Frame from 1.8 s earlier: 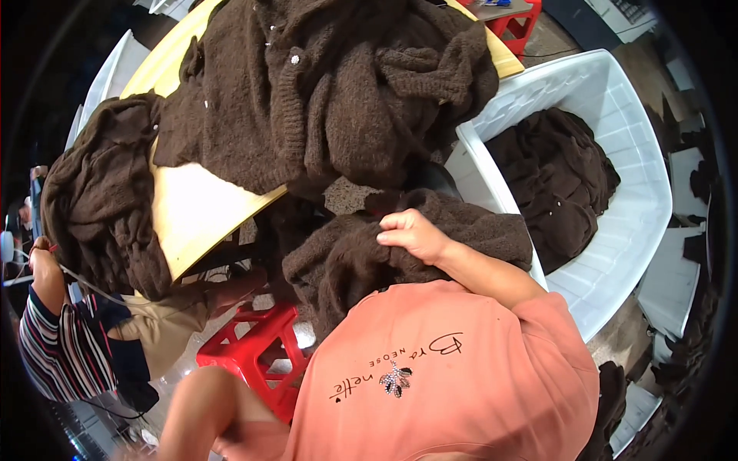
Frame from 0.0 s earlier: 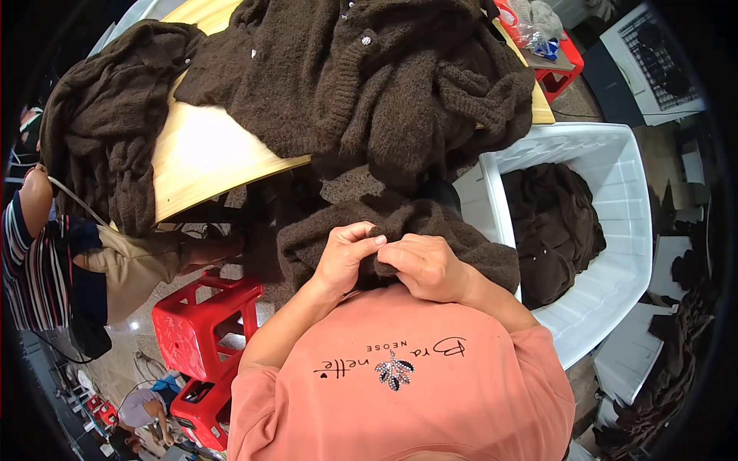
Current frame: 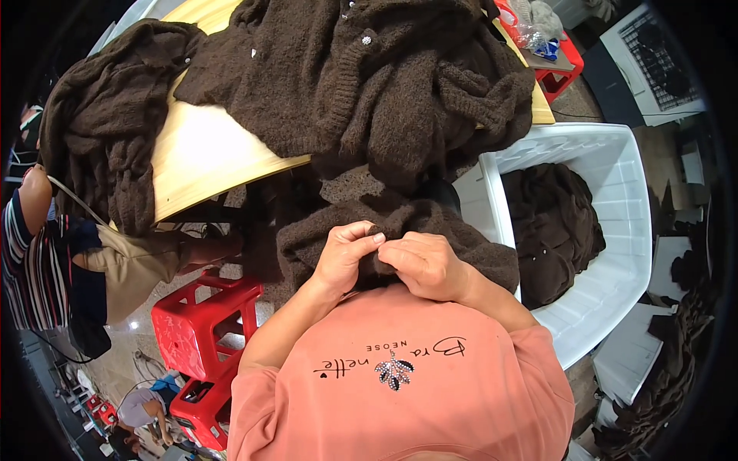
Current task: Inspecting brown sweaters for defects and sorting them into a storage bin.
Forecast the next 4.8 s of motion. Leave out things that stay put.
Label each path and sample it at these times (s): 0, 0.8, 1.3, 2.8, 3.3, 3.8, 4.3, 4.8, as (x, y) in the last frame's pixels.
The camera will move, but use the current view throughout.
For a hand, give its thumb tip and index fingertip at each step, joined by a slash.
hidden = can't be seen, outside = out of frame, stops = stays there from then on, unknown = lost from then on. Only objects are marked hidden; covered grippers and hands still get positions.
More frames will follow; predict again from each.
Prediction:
brown knit sweater: (392, 236) (392, 236) (388, 232) (387, 235) (387, 235) (393, 238) (386, 232) (342, 247)
left hand: (382, 239)/(383, 241) (370, 242)/(376, 235) (359, 248)/(371, 239) (378, 251)/(376, 250) (380, 254)/(379, 256) (334, 224)/(340, 220) (364, 226)/(367, 233) (389, 233)/(393, 235)
right hand: (397, 262)/(387, 257) (392, 244)/(386, 238) (388, 247)/(385, 238) (382, 238)/(383, 237) (378, 247)/(380, 248) (413, 258)/(415, 248) (417, 255)/(408, 254) (402, 249)/(397, 244)

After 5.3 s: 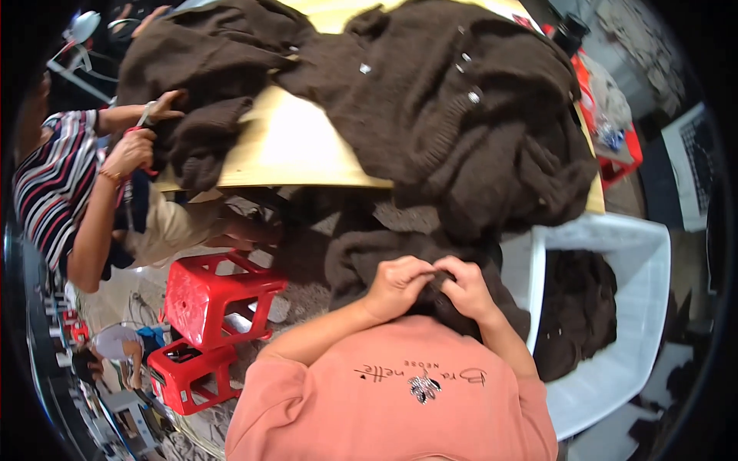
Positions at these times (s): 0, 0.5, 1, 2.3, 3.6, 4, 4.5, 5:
brown knit sweater: (421, 265) (434, 269) (431, 270) (438, 282) (440, 267) (435, 277) (440, 273) (439, 283)
left hand: (429, 275)/(433, 269) (427, 287)/(434, 283) (417, 273)/(415, 269) (411, 263)/(416, 256) (425, 278)/(431, 275) (407, 273)/(410, 269) (424, 284)/(422, 283) (405, 267)/(410, 262)
right hand: (444, 280)/(436, 271) (444, 285)/(440, 279) (447, 293)/(443, 268) (470, 289)/(466, 278) (441, 285)/(442, 279) (455, 287)/(453, 268) (434, 280)/(434, 280) (460, 294)/(457, 283)

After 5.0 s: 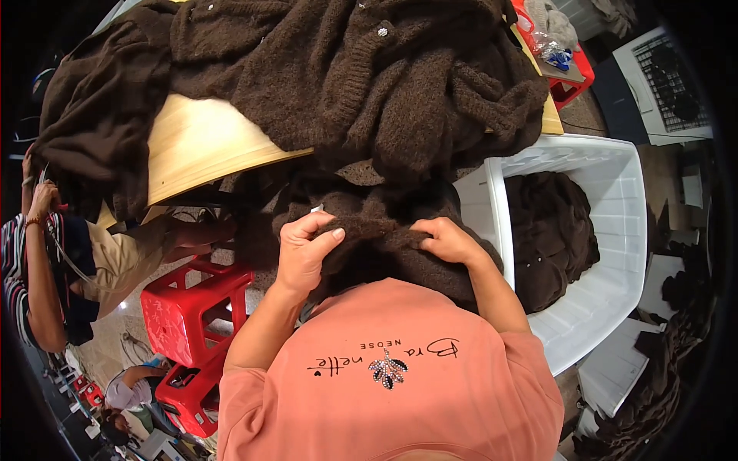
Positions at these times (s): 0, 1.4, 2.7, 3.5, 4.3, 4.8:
brown knit sweater: (386, 240) (388, 227) (383, 233) (614, 247) (554, 239) (554, 239)
brown knit sweater: (231, 32) (231, 32) (231, 32) (231, 32) (442, 79) (381, 102)
left hand: (339, 234)/(342, 227) (379, 252)/(384, 248) (380, 263)/(369, 204) (654, 267)/(681, 228) (450, 244)/(474, 230) (332, 222)/(329, 217)
right hand: (416, 244)/(409, 233) (400, 254)/(392, 248) (426, 254)/(424, 228) (485, 285)/(500, 279) (420, 251)/(423, 233) (451, 203)/(414, 183)

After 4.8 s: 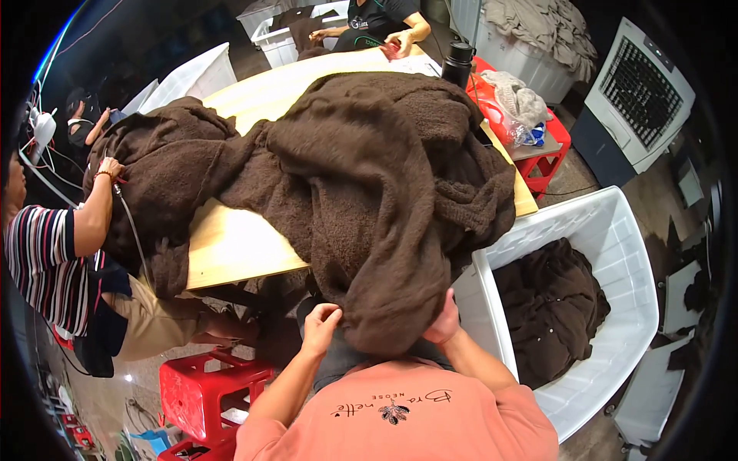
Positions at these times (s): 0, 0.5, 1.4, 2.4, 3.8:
brown knit sweater: (381, 219) (376, 261) (356, 261) (384, 346) (411, 348)
left hand: (346, 318)/(343, 315) (347, 286)/(357, 286) (209, 305)/(208, 301) (322, 366)/(311, 349) (382, 359)/(382, 345)
right hand: (439, 293)/(409, 282) (438, 350)/(418, 339) (498, 280)/(498, 268) (445, 338)/(442, 327) (440, 356)/(436, 339)

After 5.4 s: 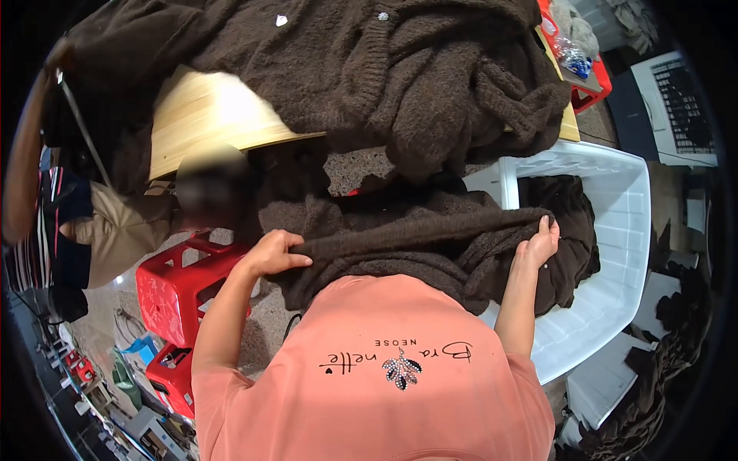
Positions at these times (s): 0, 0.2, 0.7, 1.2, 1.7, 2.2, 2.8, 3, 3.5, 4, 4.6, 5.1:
brown knit sweater: (404, 240) (390, 236) (408, 235) (412, 233) stops
left hand: (306, 263)/(301, 253) (330, 243)/(322, 232) (368, 249)/(372, 223) (369, 244)/(371, 237) (378, 246)/(364, 253) (380, 237)/(384, 236) (374, 238)/(379, 230) (372, 239)/(379, 231) (371, 236)/(376, 232) (372, 229)/(373, 225) (379, 235)/(380, 240) (370, 237)/(377, 232)
right hand: (546, 215)/(548, 211) (487, 219)/(489, 204) (393, 247)/(386, 241) (384, 250)/(380, 245) (392, 246)/(388, 239) (396, 250)/(391, 244) (392, 243)/(392, 236) (385, 243)/(389, 233) (385, 245)/(384, 238) (388, 233)/(387, 233) (395, 246)/(394, 239) (391, 245)/(388, 235)

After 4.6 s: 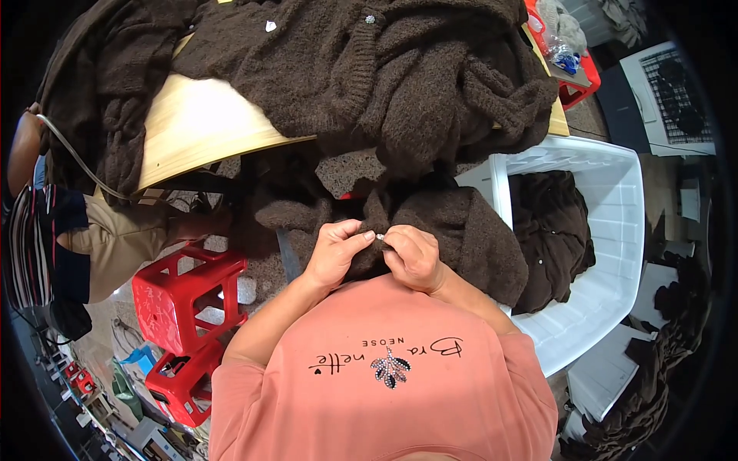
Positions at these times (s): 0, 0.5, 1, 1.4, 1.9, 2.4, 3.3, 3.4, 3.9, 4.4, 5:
brown knit sweater: (409, 230) (408, 230) (410, 230) (411, 228) (429, 237) (423, 225) (413, 227) stops
left hand: (372, 235)/(373, 240) (363, 238)/(370, 232) (361, 236)/(369, 228) (372, 244)/(370, 238) (360, 251)/(361, 245) (375, 251)/(371, 250) (369, 238)/(371, 240) (368, 238)/(371, 237) (365, 244)/(370, 239) (368, 244)/(372, 239) (357, 243)/(365, 235)
right hand: (388, 245)/(387, 238) (384, 245)/(381, 234) (380, 244)/(384, 241) (382, 242)/(379, 233) (370, 252)/(375, 248) (381, 237)/(382, 240) (384, 247)/(386, 244) (383, 247)/(384, 244) (383, 242)/(381, 234) (388, 248)/(387, 247) (378, 248)/(380, 240)

